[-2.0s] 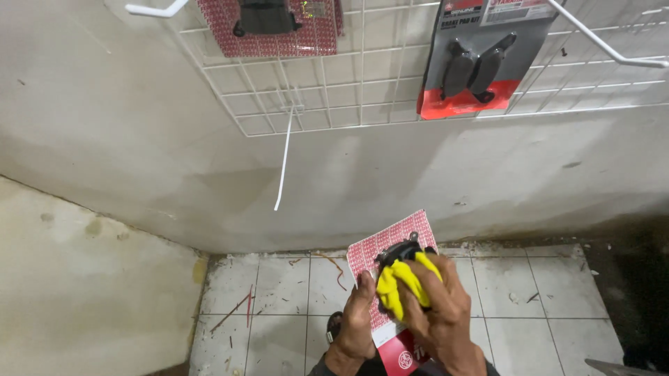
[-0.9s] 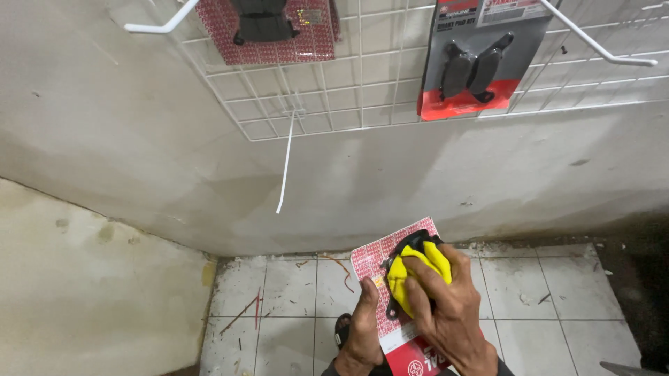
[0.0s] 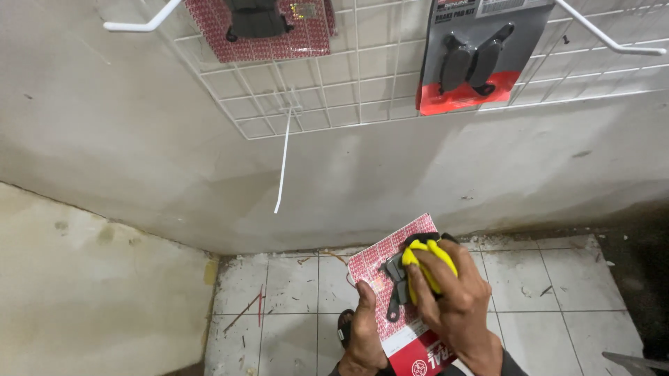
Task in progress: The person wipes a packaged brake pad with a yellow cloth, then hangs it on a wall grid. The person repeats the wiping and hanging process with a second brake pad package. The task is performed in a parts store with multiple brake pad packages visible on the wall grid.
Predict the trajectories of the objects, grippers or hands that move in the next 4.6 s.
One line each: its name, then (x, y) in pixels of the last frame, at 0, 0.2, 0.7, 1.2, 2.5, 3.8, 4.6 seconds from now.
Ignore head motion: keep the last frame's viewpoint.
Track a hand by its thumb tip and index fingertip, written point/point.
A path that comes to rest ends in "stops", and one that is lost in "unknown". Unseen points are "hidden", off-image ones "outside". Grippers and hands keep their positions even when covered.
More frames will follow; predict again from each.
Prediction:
red Federal Parts brake pad package: (406, 303) (403, 300) (410, 300) (421, 303) (448, 309) (451, 317) (445, 333)
yellow and black cloth: (429, 263) (427, 267) (431, 278) (461, 259) (439, 265) (500, 305) (508, 282)
left hand: (356, 286)/(409, 264) (354, 287)/(395, 270) (363, 284)/(408, 267) (373, 283)/(412, 276) (384, 270)/(438, 275) (427, 311)/(436, 283) (419, 318)/(424, 287)
right hand: (408, 274)/(410, 260) (410, 279)/(414, 263) (415, 289)/(420, 274) (435, 275)/(440, 258) (411, 293)/(414, 275) (481, 304)/(482, 284) (505, 266)/(495, 260)

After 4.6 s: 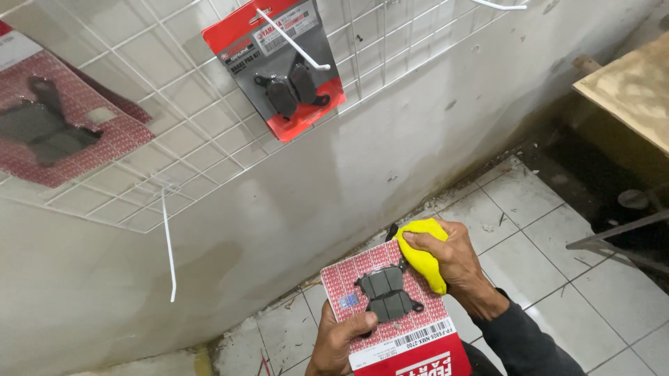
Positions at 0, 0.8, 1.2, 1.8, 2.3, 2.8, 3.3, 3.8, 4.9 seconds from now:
red Federal Parts brake pad package: (397, 322) (377, 291) (381, 291) (347, 274) (337, 269) (362, 275) (386, 286) (396, 309) (342, 281)
yellow and black cloth: (422, 252) (415, 272) (413, 254) (413, 284) (466, 275) (387, 274) (373, 270) (365, 276) (429, 314)
left hand: (369, 320)/(366, 288) (350, 280)/(357, 267) (357, 285)/(362, 270) (325, 271)/(326, 260) (314, 270)/(316, 259) (334, 277)/(343, 264) (348, 287)/(367, 276) (378, 311)/(376, 291) (315, 283)/(312, 273)
right hand: (413, 240)/(407, 237) (402, 273)/(395, 254) (398, 248)/(397, 239) (398, 281)/(394, 275) (457, 280)/(454, 266) (371, 288)/(370, 275) (368, 267)/(367, 246) (361, 285)/(351, 267) (409, 301)/(405, 298)

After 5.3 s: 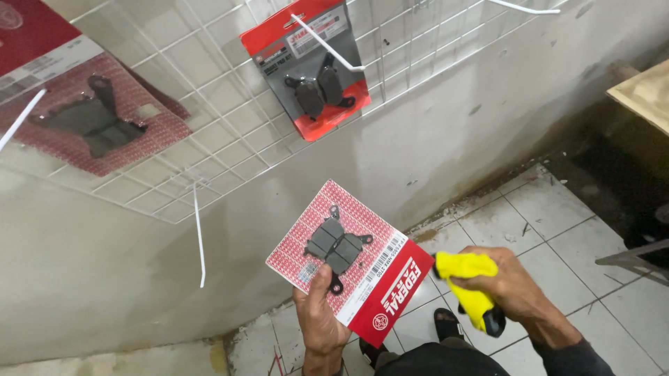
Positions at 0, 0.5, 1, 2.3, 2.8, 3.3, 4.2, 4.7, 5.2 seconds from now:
red Federal Parts brake pad package: (349, 261) (400, 278) (397, 281) (346, 264) (386, 259) (388, 260) (348, 244) (370, 236) (374, 256)
yellow and black cloth: (470, 287) (409, 240) (406, 266) (431, 311) (378, 257) (389, 283) (432, 262) (445, 256) (459, 221)
left hand: (327, 272)/(326, 251) (350, 277)/(379, 272) (344, 276)/(384, 261) (297, 258)/(305, 270) (339, 258)/(367, 244) (332, 262)/(362, 257) (304, 259)/(322, 258) (287, 298)/(325, 243) (324, 270)/(357, 245)
right hand: (460, 278)/(454, 269) (399, 254)/(395, 220) (387, 279)/(386, 245) (418, 300)/(413, 296) (385, 273)/(375, 239) (391, 299)/(379, 261) (434, 248)/(420, 246) (437, 257)/(431, 236) (456, 237)/(453, 203)

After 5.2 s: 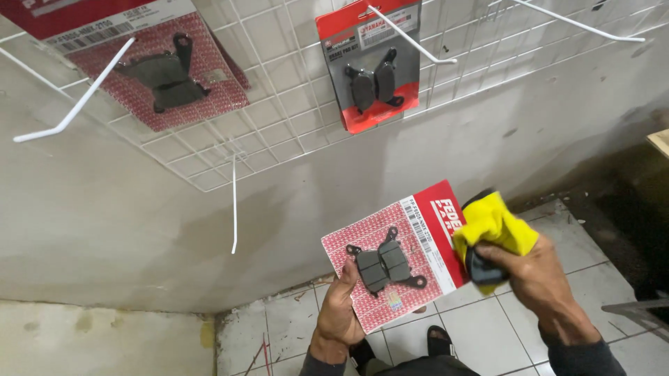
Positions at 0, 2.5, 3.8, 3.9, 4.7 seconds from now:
red Federal Parts brake pad package: (399, 257) (344, 241) hidden hidden hidden
yellow and black cloth: (491, 236) (429, 180) hidden hidden hidden
left hand: (349, 262)/(384, 243) (297, 371)/(239, 302) unknown
right hand: (486, 252)/(487, 218) (402, 198)/(395, 159) unknown

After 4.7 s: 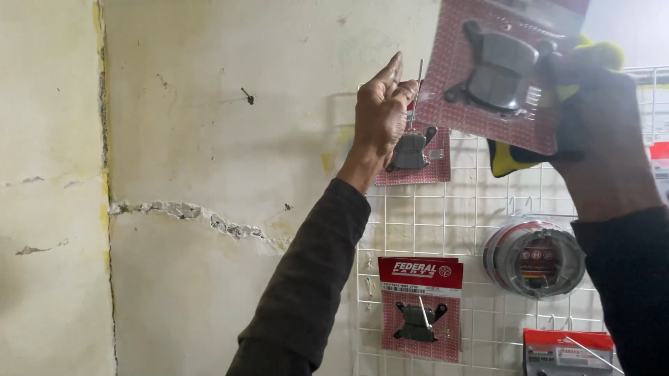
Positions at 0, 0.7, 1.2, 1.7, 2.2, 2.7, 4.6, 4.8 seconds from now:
red Federal Parts brake pad package: (504, 52) (430, 80) (433, 77) (429, 97) (429, 114) (424, 116) (450, 138) (450, 138)
yellow and black cloth: (559, 110) (496, 108) (498, 110) (492, 122) (484, 130) (493, 124) outside outside
left hand: (410, 92)/(396, 54) (366, 88)/(394, 74) (399, 97)/(391, 78) (399, 115)/(397, 112) (394, 146)/(395, 139) (396, 151)/(392, 156) (405, 320)/(383, 288) (405, 331)/(379, 303)
right hand: (551, 71)/(540, 62) (479, 82)/(477, 69) (483, 80)/(481, 68) (475, 94)/(478, 90) (467, 119)/(474, 112) (473, 109)/(488, 114) outside outside/(500, 356)

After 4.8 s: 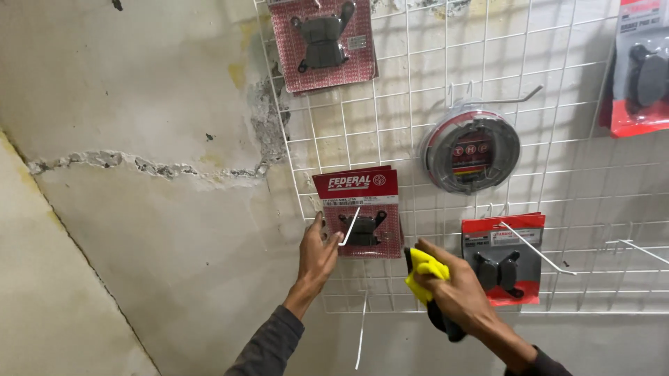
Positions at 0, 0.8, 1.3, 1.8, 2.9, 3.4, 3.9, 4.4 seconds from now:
yellow and black cloth: (430, 287) (409, 268) (421, 274) (425, 281) (423, 307) (444, 313) outside outside
red Federal Parts brake pad package: (359, 214) (357, 226) (362, 230) (359, 235) (346, 258) (366, 272) (502, 364) outside
left hand: (342, 235)/(319, 214) (330, 242)/(324, 225) (333, 249)/(328, 229) (325, 256)/(316, 235) (297, 281)/(291, 252) (311, 301)/(310, 277) outside/(488, 345) outside
right hand: (424, 280)/(420, 240) (400, 254)/(397, 244) (406, 259)/(403, 251) (406, 266)/(404, 261) (401, 292)/(395, 286) (423, 307)/(411, 293) outside outside

